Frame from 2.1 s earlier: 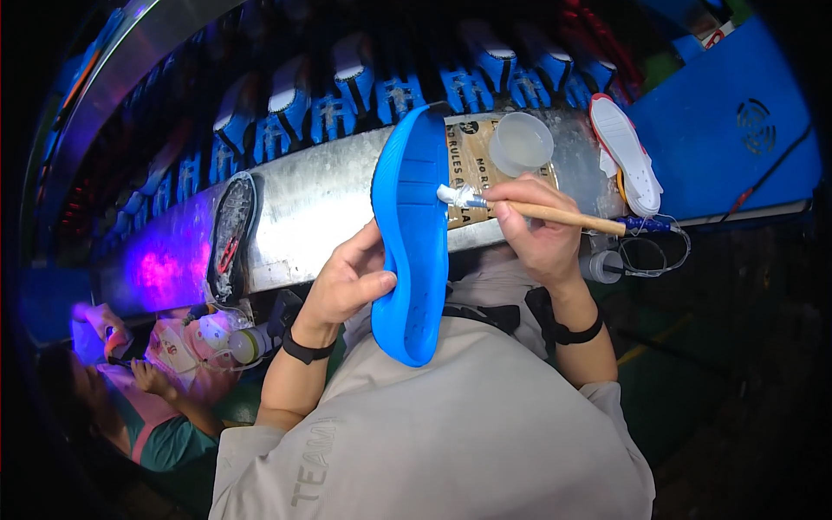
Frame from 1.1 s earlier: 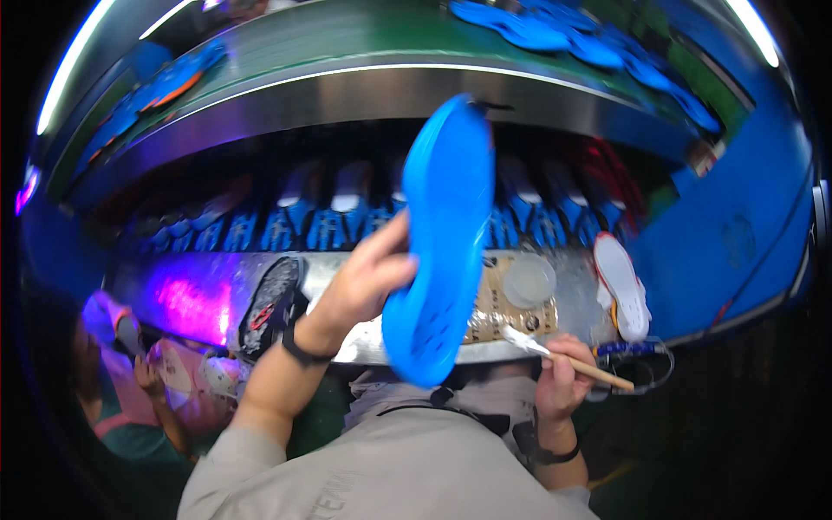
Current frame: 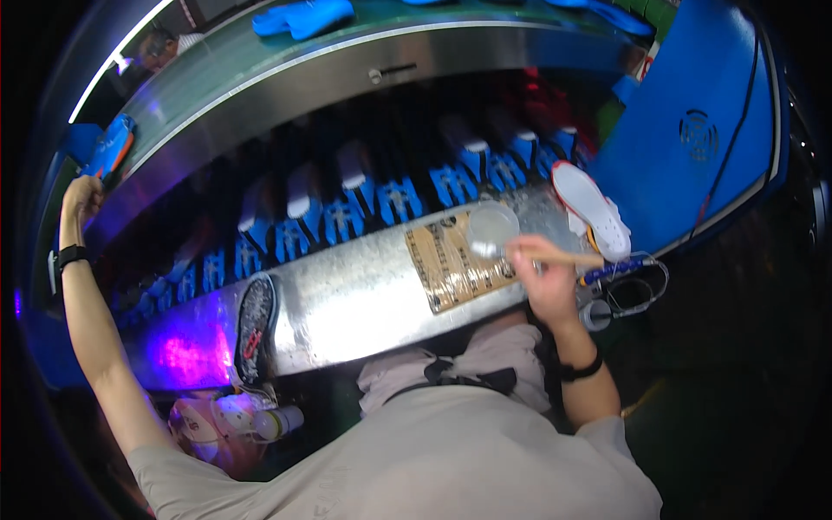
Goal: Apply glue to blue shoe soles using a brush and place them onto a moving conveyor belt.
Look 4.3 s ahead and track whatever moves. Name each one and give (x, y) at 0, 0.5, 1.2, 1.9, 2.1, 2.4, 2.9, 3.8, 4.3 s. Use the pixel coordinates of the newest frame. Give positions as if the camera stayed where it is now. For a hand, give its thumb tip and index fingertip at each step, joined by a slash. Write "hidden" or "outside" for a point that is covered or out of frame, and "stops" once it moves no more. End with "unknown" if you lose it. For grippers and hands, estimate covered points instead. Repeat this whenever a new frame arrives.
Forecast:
wooden-handled glue brush: (539, 256) (514, 211) (538, 224) (542, 243) (527, 256) (485, 284) (480, 303) (494, 340) (492, 354)
blue shoe sole: (112, 147) (118, 137) (126, 121) (357, 313) (373, 311) (391, 308) (399, 314) (374, 299) (373, 297)
left hand: (97, 187)/(96, 190) (115, 142)/(109, 157) (154, 114)/(139, 133) (325, 332)/(376, 312) (362, 357)/(384, 310) (390, 365)/(394, 303) (396, 376)/(401, 308) (385, 372)/(378, 297) (389, 381)/(379, 300)
right hand: (516, 255)/(512, 247) (502, 221)/(506, 220) (519, 227)/(518, 226) (518, 245)/(515, 241) (508, 258)/(503, 250) (461, 288)/(456, 280) (455, 304)/(448, 299) (463, 344)/(459, 340) (460, 357)/(459, 354)

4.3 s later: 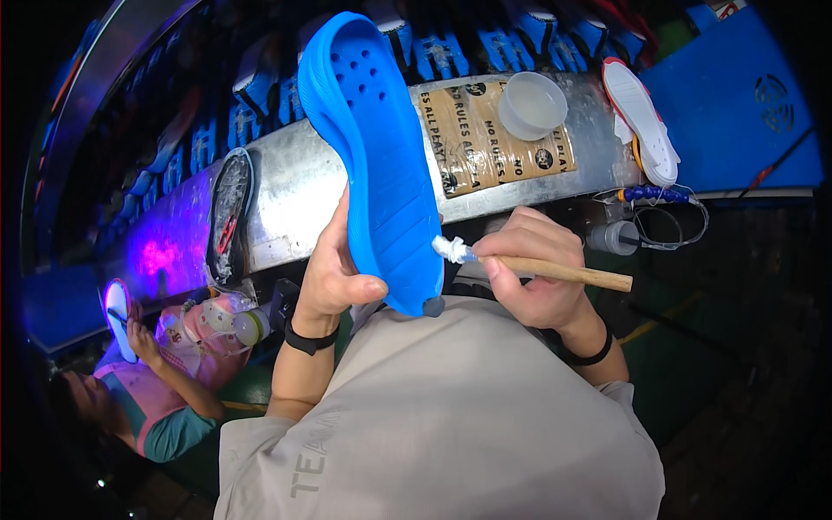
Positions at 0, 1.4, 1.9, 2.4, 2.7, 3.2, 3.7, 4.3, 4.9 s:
wooden-handled glue brush: (536, 265) (617, 234) (592, 230) (569, 210) (593, 197) (581, 97) (619, 128) (528, 170) (517, 185)
blue shoe sole: (377, 166) (464, 40) hidden hidden hidden hidden hidden hidden hidden
blue shoe sole: hidden hidden hidden hidden hidden (309, 33) (377, 198) (405, 174) (412, 178)
left hand: (391, 288)/(386, 169) outside unknown
right hand: (490, 261)/(491, 258) (600, 225)/(594, 211) (570, 224)/(567, 210) (552, 205)/(548, 189) (572, 191)/(570, 177) (562, 102)/(563, 103) (595, 117)/(590, 112) (502, 167)/(494, 155) (491, 176)/(482, 162)

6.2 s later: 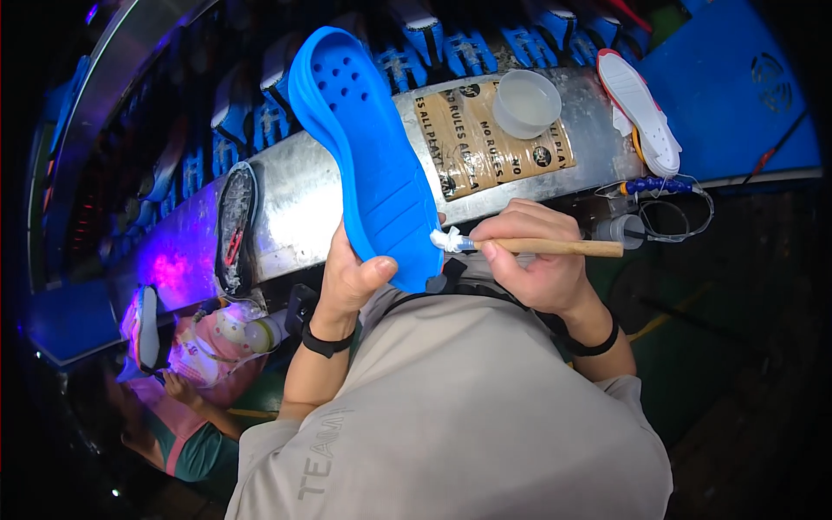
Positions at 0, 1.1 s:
wooden-handled glue brush: (529, 246) (610, 228)
right hand: (491, 241)/(488, 236) (600, 226)/(589, 211)

